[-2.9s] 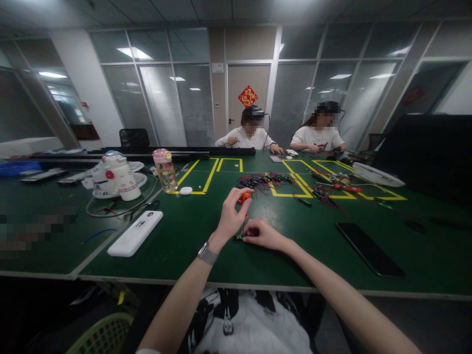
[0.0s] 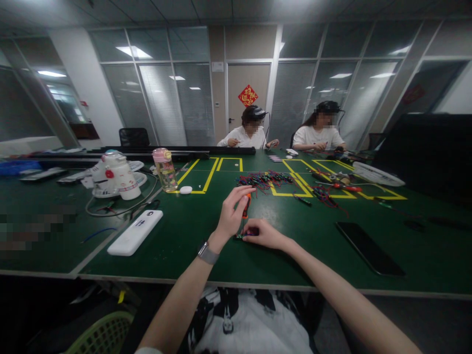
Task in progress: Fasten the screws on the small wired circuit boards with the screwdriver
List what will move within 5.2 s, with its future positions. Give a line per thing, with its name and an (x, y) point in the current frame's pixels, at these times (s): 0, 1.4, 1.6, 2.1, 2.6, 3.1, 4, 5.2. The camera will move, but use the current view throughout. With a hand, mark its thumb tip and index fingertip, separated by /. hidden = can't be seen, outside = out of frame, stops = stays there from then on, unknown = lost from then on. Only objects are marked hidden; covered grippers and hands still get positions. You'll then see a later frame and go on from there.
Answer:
left hand: (246, 196)/(257, 191) (254, 201)/(255, 197) (246, 197)/(257, 192) stops

